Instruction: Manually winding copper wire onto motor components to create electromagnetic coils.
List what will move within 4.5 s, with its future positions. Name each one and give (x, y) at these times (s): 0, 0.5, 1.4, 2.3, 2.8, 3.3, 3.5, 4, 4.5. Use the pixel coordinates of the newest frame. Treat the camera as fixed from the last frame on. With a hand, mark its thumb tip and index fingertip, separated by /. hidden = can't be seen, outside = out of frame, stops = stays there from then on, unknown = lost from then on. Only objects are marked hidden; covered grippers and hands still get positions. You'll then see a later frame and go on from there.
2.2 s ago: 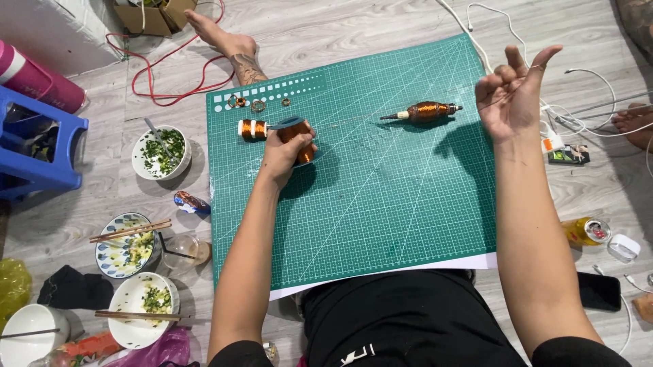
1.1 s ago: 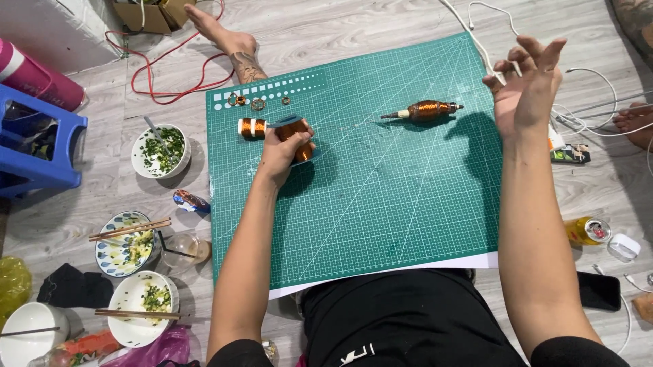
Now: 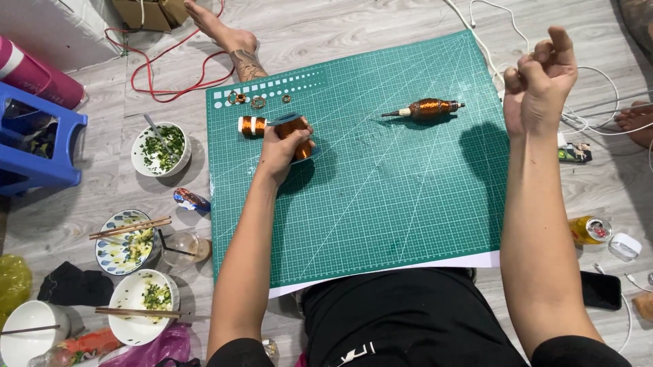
blue spool of copper wire: (295, 137) (292, 134) (293, 137) (296, 137) (295, 138) (202, 123) (155, 115) (81, 130) (226, 159)
left hand: (308, 135)/(307, 122) (304, 131)/(303, 120) (305, 133)/(305, 121) (310, 134)/(308, 124) (309, 137)/(307, 124) (218, 113)/(205, 100) (174, 106)/(169, 96) (106, 125)/(95, 122) (259, 179)/(254, 148)
right hand: (524, 54)/(554, 25) (523, 65)/(519, 45) (572, 60)/(558, 39) (597, 113)/(551, 68) (538, 191)/(543, 172) (485, 236)/(469, 214) (480, 226)/(464, 230) (513, 190)/(505, 192) (491, 243)/(494, 173)

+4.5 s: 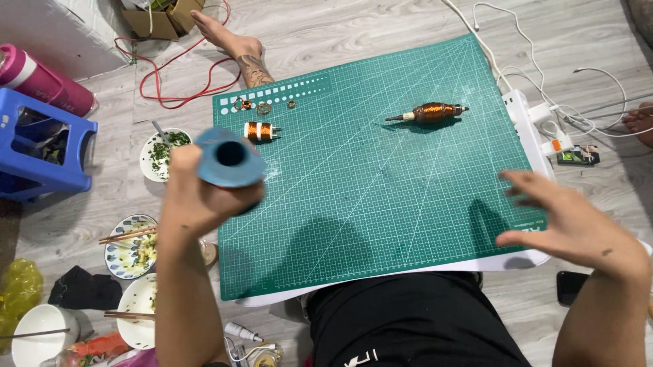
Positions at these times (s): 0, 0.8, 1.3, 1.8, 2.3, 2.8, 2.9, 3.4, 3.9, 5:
blue spool of copper wire: (231, 166) (357, 177) (374, 191) (383, 199) (381, 191) (352, 180) (344, 159) (339, 173) (348, 183) (307, 130)
left hand: (263, 186)/(258, 155) (371, 201)/(364, 184) (372, 208)/(369, 184) (366, 207)/(370, 185) (370, 206)/(380, 176) (331, 174)/(335, 163) (332, 153)/(328, 148) (316, 166)/(316, 159) (339, 168)/(340, 166) (315, 130)/(292, 130)
right hand: (499, 247)/(502, 175) (400, 216)/(382, 210) (413, 207)/(394, 204) (399, 200)/(395, 211) (415, 201)/(402, 203) (373, 216)/(374, 227) (374, 221)/(375, 233) (349, 174)/(342, 176) (366, 146)/(357, 153) (442, 126)/(435, 102)

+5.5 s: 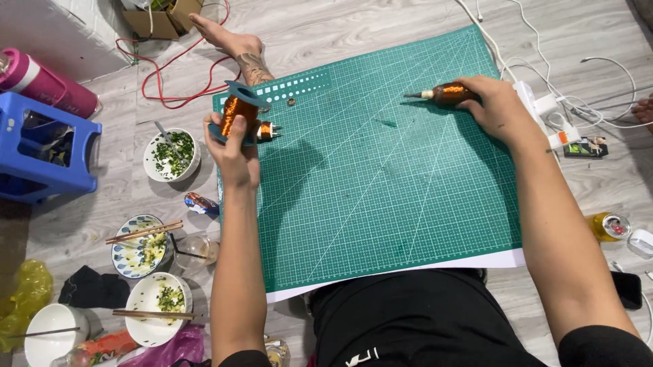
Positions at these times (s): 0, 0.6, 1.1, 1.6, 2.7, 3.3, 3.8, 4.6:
blue spool of copper wire: (240, 114) (252, 123) (247, 128) (234, 126) (97, 139) (147, 133) (301, 131) (344, 175)
left hand: (242, 120)/(222, 120) (247, 132)/(225, 124) (233, 142)/(223, 126) (218, 138)/(218, 121) (91, 151)/(80, 124) (138, 150)/(144, 122) (302, 138)/(277, 127) (325, 162)/(338, 155)
right hand: (463, 105)/(454, 81) (399, 121)/(385, 91) (362, 133)/(346, 122) (393, 97)/(385, 99) (429, 77)/(430, 88) (434, 140)/(435, 98) (345, 156)/(329, 153) (376, 128)/(363, 134)

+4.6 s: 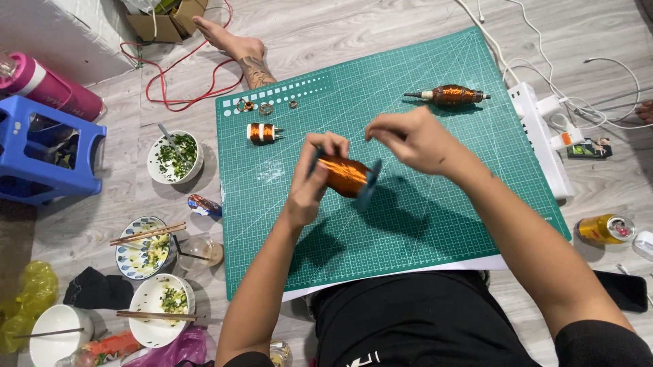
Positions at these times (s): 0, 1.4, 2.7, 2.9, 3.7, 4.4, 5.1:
blue spool of copper wire: (344, 175) (349, 145) (321, 149) (329, 150) (335, 139) (338, 153) (320, 155)
left hand: (325, 163)/(338, 156) (352, 151)/(333, 124) (333, 143)/(325, 132) (345, 147)/(335, 138) (341, 137)/(339, 128) (363, 157)/(351, 143) (335, 151)/(329, 140)
right hand: (375, 129)/(363, 135) (372, 141)/(364, 139) (377, 147)/(365, 109) (357, 175)/(352, 134) (360, 162)/(356, 164) (371, 143)/(365, 139) (375, 142)/(369, 132)

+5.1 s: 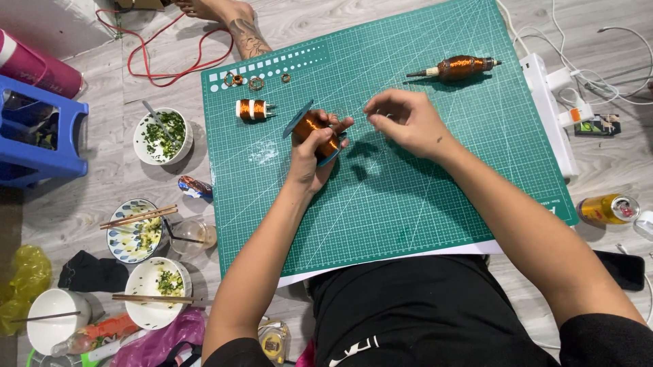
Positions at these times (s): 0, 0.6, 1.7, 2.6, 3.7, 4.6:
blue spool of copper wire: (314, 135) (318, 134) (325, 135) (329, 134) (324, 131) (323, 132)
left hand: (331, 131)/(324, 118) (337, 131)/(327, 120) (347, 136)/(338, 123) (353, 140)/(349, 125) (346, 134)/(342, 118) (354, 132)/(345, 125)
right hand: (374, 120)/(367, 109) (356, 136)/(360, 116) (384, 96)/(385, 101) (454, 59)/(422, 66) (445, 52)/(410, 66) (376, 121)/(375, 101)

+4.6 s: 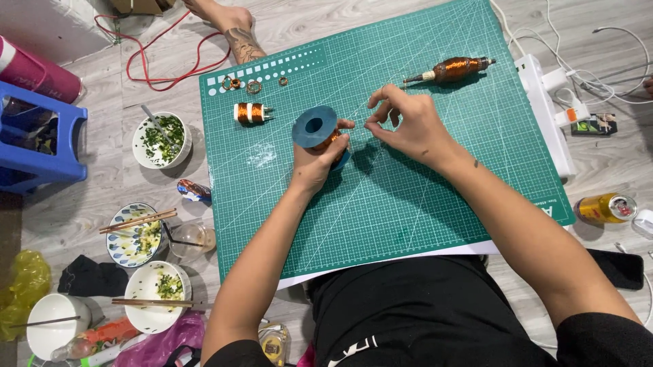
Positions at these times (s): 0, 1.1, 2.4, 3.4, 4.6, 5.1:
left hand: (350, 134)/(342, 127) (339, 119)/(331, 124) (336, 129)/(330, 119) (349, 130)/(339, 123) (352, 132)/(344, 125) (356, 131)/(351, 129)
right hand: (372, 123)/(371, 104) (379, 114)/(380, 99) (448, 60)/(442, 59) (363, 120)/(363, 115) (360, 125)/(353, 124) (360, 121)/(356, 120)

